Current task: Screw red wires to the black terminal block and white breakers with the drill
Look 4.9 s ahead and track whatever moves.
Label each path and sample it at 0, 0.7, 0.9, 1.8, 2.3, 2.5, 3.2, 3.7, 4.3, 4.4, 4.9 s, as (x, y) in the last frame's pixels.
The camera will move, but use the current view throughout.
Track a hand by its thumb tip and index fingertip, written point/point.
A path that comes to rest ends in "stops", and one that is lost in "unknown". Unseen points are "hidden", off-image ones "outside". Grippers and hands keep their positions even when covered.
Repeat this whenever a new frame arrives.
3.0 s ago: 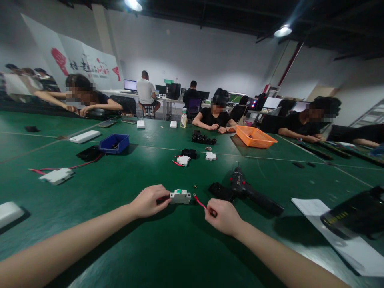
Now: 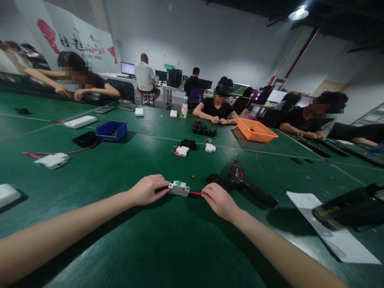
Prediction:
white circuit breaker with green label: (179, 189) (178, 189) (178, 188) (179, 188) (178, 184) (176, 182) stops
short red wire with ring terminal: (200, 194) (198, 194) (200, 194) (196, 193) (196, 182) stops
black and red cordless drill: (244, 182) (244, 182) (244, 182) (244, 182) (244, 182) (241, 177) (252, 173) (241, 196) (231, 196) stops
left hand: (168, 190)/(171, 189) (167, 190)/(170, 189) (167, 191)/(169, 186) (169, 190)/(171, 187) (167, 188)/(169, 184) (167, 184)/(167, 181) stops
right hand: (204, 195)/(200, 195) (202, 196)/(199, 195) (202, 196)/(200, 195) (203, 195)/(199, 194) (245, 182)/(245, 169) (241, 186)/(243, 182) (246, 177)/(248, 173) (261, 213)/(226, 204) (243, 209)/(219, 209) stops

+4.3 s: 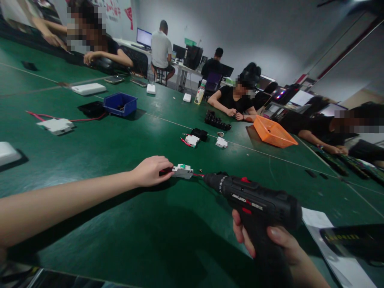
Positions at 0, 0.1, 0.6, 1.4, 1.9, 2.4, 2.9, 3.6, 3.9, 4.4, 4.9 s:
black and red cordless drill: (261, 214) (261, 215) (260, 215) (282, 186) (263, 181) (255, 182) stops
left hand: (173, 173)/(174, 171) (173, 173)/(173, 171) (173, 173)/(173, 170) (173, 173)/(173, 169) (173, 175)/(177, 164) (172, 175)/(177, 165) (173, 174)/(177, 168) stops
right hand: (270, 231)/(234, 219) (270, 233)/(234, 221) (267, 232)/(233, 220) (267, 183)/(261, 176) (252, 184)/(260, 186) (248, 186)/(255, 187) stops

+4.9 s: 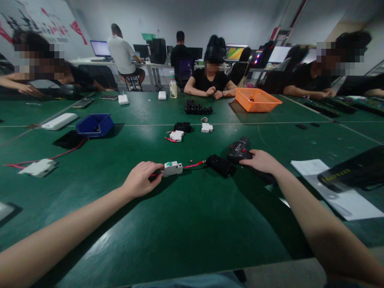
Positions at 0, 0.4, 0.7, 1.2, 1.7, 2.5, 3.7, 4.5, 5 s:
white circuit breaker with green label: (172, 168) (172, 168) (172, 168) (171, 168) (173, 169) (165, 169) (165, 169) (159, 170) (157, 169)
short red wire with ring terminal: (194, 166) (194, 166) (194, 166) (194, 166) (194, 166) (186, 170) (186, 170) (178, 170) (177, 169)
left hand: (161, 175)/(164, 168) (161, 175)/(164, 168) (161, 174)/(163, 166) (160, 176)/(166, 163) (161, 178)/(174, 165) (160, 176)/(165, 165) (160, 175)/(165, 164) (162, 174)/(162, 166) (163, 173)/(167, 167)

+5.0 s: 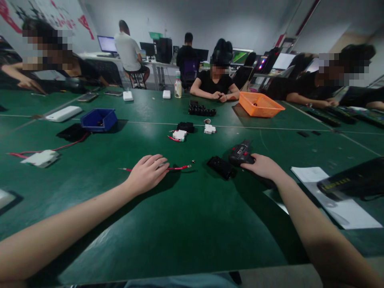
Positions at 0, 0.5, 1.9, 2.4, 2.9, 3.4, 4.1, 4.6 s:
black terminal block: (221, 167) hidden (221, 169) (223, 171) (211, 172) (203, 171) (203, 174) (199, 174)
right hand: (242, 164)/(249, 163) (203, 165)/(200, 155) (224, 168)/(222, 163) (233, 161)/(221, 161) (218, 160)/(212, 164) (210, 158)/(205, 164) (210, 160)/(207, 166) (208, 161)/(204, 166)

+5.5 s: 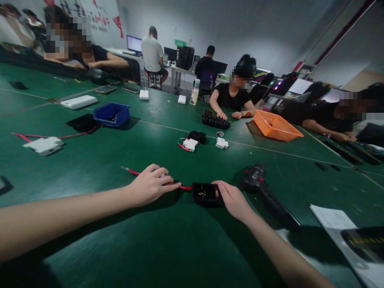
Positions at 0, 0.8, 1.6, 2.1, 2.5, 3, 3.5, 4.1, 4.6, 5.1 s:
small metal screw: (244, 213) (244, 213) (227, 190) (226, 189) (226, 189) (227, 187) (225, 186) (223, 187) (223, 185) (189, 186)
left hand: (168, 186)/(181, 184) (168, 184)/(181, 183) (169, 185)/(179, 182) (174, 186)/(176, 182) (174, 185)/(173, 183) (172, 183)/(173, 182) (171, 183)/(172, 183) (171, 185)/(173, 183) (170, 184)/(171, 182) (167, 183)/(168, 182)
right hand: (219, 183)/(212, 188) (243, 194)/(250, 203) (228, 192)/(227, 191) (229, 192)/(226, 189) (228, 192)/(226, 189) (229, 190)/(227, 187) (229, 188)/(228, 189) (227, 189)/(226, 189) (228, 188)/(228, 189) (199, 186)/(200, 186)

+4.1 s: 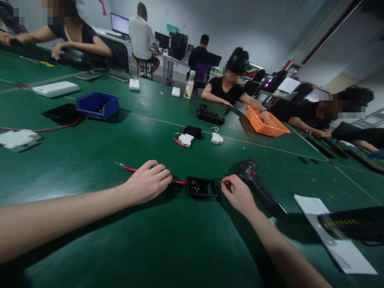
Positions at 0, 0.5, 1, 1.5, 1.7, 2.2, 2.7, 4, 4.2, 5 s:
small metal screw: (220, 182) (222, 181) (193, 183) hidden hidden hidden hidden hidden hidden hidden
left hand: (169, 182)/(171, 179) (168, 181)/(169, 179) (165, 180)/(165, 179) (166, 181)/(165, 179) (166, 181)/(165, 180) (164, 182)/(176, 178) (166, 181)/(179, 180) stops
right hand: (223, 184)/(222, 184) (224, 183)/(225, 184) (197, 182)/(199, 182) (192, 180)/(194, 183) (195, 180)/(196, 183) (205, 199)/(208, 176) (209, 198)/(208, 179) (239, 178)/(253, 171) (239, 179)/(253, 172) (249, 173)/(252, 173)

